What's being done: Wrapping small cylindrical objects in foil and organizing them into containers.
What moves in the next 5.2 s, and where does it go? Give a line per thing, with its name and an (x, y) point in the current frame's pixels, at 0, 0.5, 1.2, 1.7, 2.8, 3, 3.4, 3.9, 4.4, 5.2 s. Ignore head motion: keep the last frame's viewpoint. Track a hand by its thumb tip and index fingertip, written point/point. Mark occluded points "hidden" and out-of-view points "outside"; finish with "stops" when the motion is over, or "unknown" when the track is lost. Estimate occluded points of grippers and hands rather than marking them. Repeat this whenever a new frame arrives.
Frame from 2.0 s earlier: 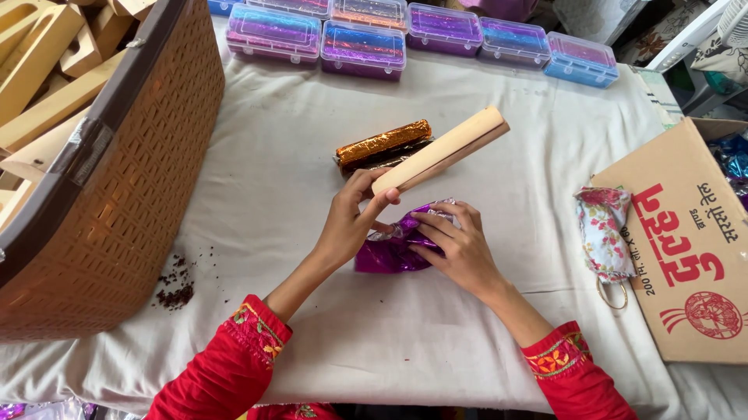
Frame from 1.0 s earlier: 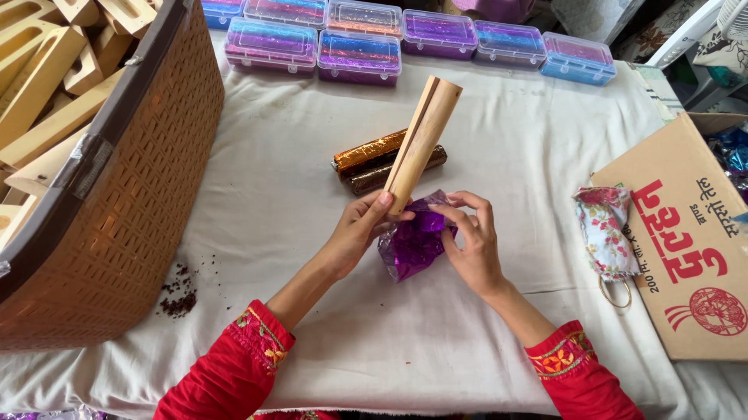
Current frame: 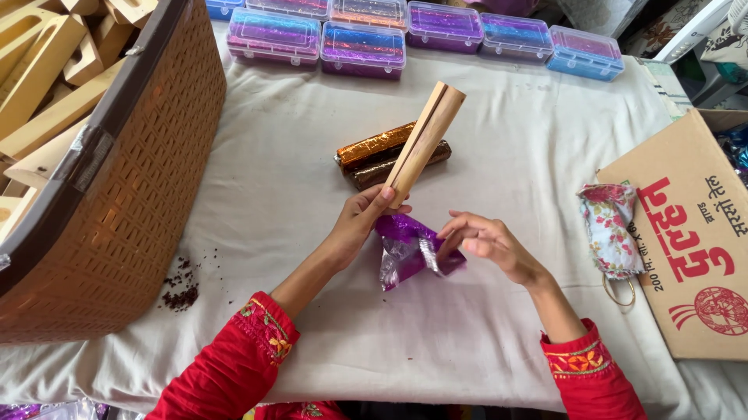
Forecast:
wooden cylindrical stick: (424, 146) (425, 146) (425, 143) (433, 145) (461, 239) (467, 237) (454, 240) (451, 219) (449, 221) (442, 235)
purple foil wrapper: (415, 249) (436, 275) (432, 277) (429, 265) (469, 253) (477, 265) (488, 276) (475, 269) (436, 238) (435, 235)
left hand: (388, 189)/(405, 189) (389, 190)/(403, 188) (389, 189)/(404, 187) (394, 193)/(403, 183) (421, 249)/(420, 226) (425, 249)/(425, 226) (419, 248)/(420, 221) (441, 269)/(442, 250) (414, 256)/(410, 218) (392, 218)/(397, 203)
right hand: (461, 251)/(444, 247) (436, 262)/(428, 253) (431, 258)/(426, 246) (418, 269)/(425, 218) (478, 211)/(476, 201) (498, 204)/(499, 222) (489, 255)/(463, 223) (458, 242)/(457, 212) (457, 240)/(468, 209) (451, 253)/(457, 225)

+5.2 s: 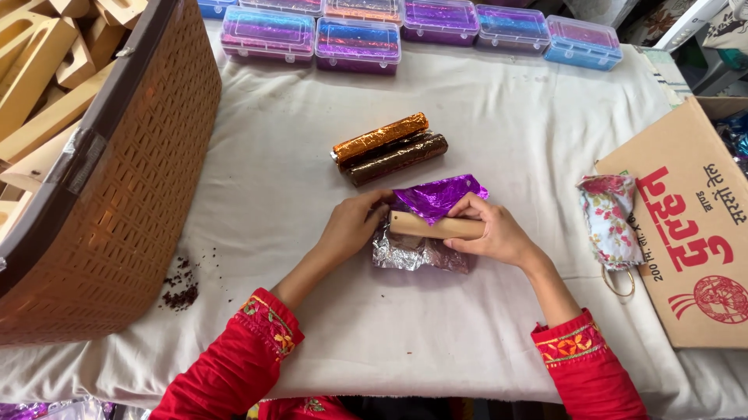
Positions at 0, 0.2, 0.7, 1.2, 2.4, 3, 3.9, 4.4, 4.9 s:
purple foil wrapper: (430, 226) (424, 219) (429, 218) (426, 220) (427, 204) (430, 208) (426, 216) stops
left hand: (387, 211)/(392, 196) (389, 201)/(392, 188) (413, 249)/(408, 223) (400, 239)/(402, 208) (413, 250)/(412, 241) (404, 231)/(401, 214) (401, 241)/(399, 214) (400, 240)/(395, 213) (405, 239)/(386, 216)
right hand: (447, 244)/(452, 216) (440, 248)/(443, 223) (439, 246)/(441, 218) (439, 243)/(441, 214) (440, 237)/(441, 213) (452, 219)/(450, 214) (450, 210)/(449, 204) (428, 245)/(441, 211) (431, 240)/(440, 211)

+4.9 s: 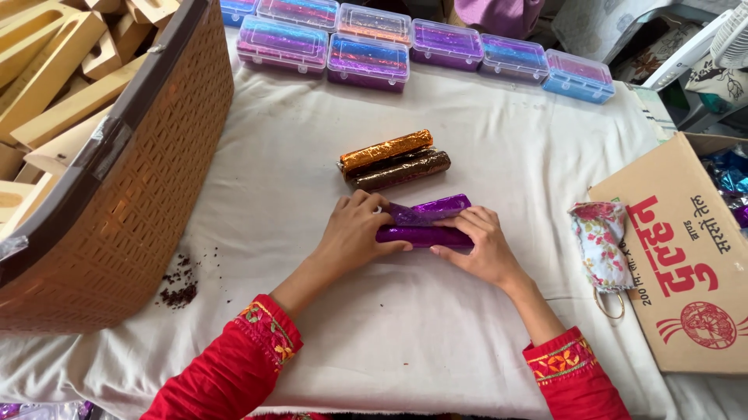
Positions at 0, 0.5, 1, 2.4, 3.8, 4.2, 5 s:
left hand: (407, 248)/(389, 224) (403, 249)/(389, 224) (403, 248)/(388, 224) (403, 251)/(387, 225) (404, 247)/(412, 210) (403, 244)/(402, 219) (409, 239)/(409, 219)
right hand: (432, 250)/(442, 222) (481, 224)/(471, 210) (473, 222)/(469, 217) (452, 255)/(457, 223) (438, 246)/(444, 213) (443, 241)/(454, 219) (446, 239)/(451, 216)

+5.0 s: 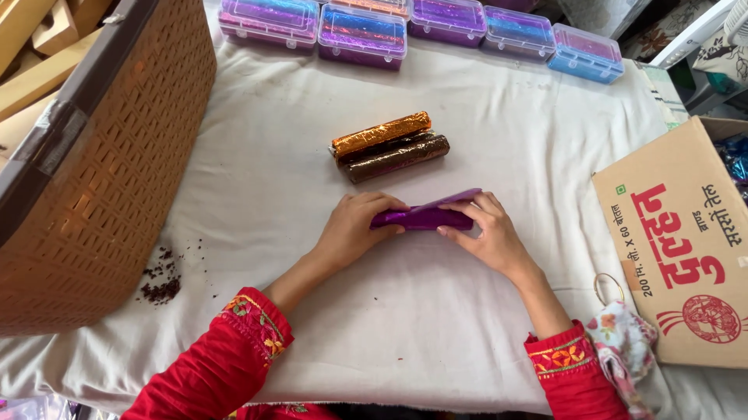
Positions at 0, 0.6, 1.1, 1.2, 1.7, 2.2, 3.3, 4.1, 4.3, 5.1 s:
purple foil wrapper: (424, 217) (423, 217) (418, 216) (413, 223) (411, 229) (413, 223) (412, 216) (430, 212) (432, 206) (435, 206)
floral cloth: (622, 348) (622, 348) (622, 348) (622, 348) (627, 344) (669, 191) (620, 258) (633, 285) (591, 253) outside
left hand: (402, 231)/(403, 210) (386, 222)/(394, 212) (430, 257)/(433, 217) (475, 311)/(493, 275) (630, 414)/(618, 382) (625, 198)/(655, 168) (562, 254)/(576, 240) (417, 224)/(410, 204) (419, 227)/(407, 203) (421, 224)/(413, 202)
right hand: (441, 231)/(446, 206) (437, 234)/(463, 185) (441, 225)/(432, 207) (439, 230)/(432, 212) (436, 238)/(431, 221) (439, 231)/(433, 212) (441, 228)/(432, 206) (524, 225)/(547, 185) (573, 281)/(604, 248) outside

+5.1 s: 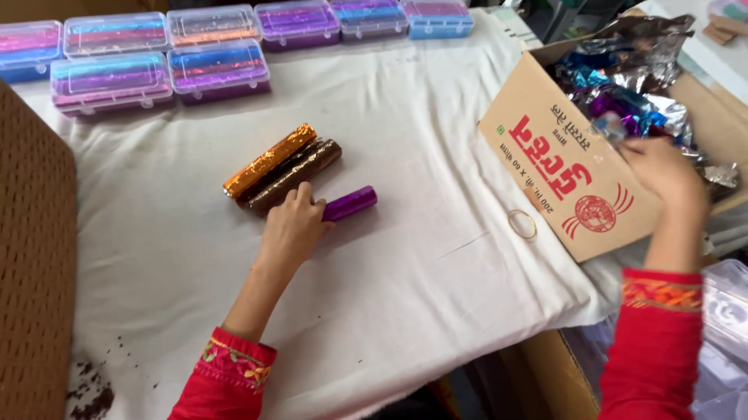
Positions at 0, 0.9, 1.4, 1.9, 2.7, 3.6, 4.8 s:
purple foil wrapper: (339, 208) (337, 207) (338, 213) (335, 214) (296, 148) (293, 154) (283, 172)
floral cloth: (612, 132) (619, 149) (619, 149) (619, 149) hidden hidden (631, 140)
thin gold bangle: (522, 224) (471, 121) (451, 135) stops
left hand: (332, 229)/(317, 212) (332, 227)/(315, 209) (326, 228)/(312, 214) (332, 231)/(312, 221) (292, 165)/(275, 144) (293, 165)/(268, 140) (418, 272)/(393, 204)
right hand: (632, 140)/(634, 147) (463, 141)/(469, 138) (341, 227)/(334, 188) (348, 220)/(339, 202) (364, 204)/(353, 187) (362, 209)/(351, 194) (638, 149)/(638, 124)

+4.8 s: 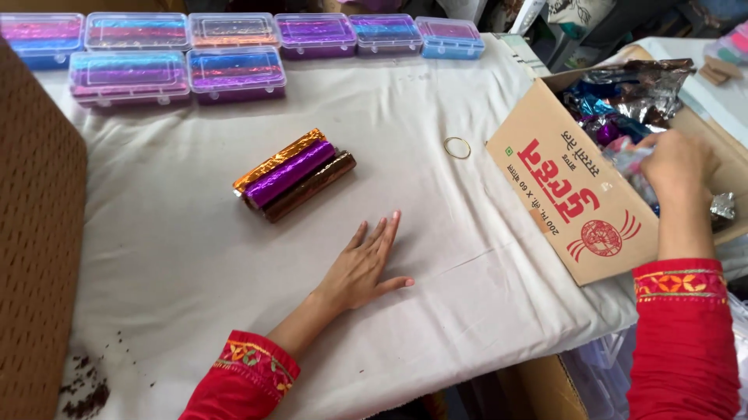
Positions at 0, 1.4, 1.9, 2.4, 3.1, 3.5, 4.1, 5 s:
floral cloth: (631, 163) (408, 232) (404, 231) (399, 234) (304, 203) (324, 180) (262, 161) (363, 229)
empty clear plastic box: hidden hidden hidden hidden (395, 154) (345, 162) (349, 233) (360, 220)
left hand: (414, 284)/(392, 215) (406, 280)/(411, 247) (404, 282)/(409, 248) (395, 265)/(403, 241) (309, 198)/(307, 190) (363, 220)/(346, 189) (284, 167)/(268, 158) (358, 242)/(355, 224)

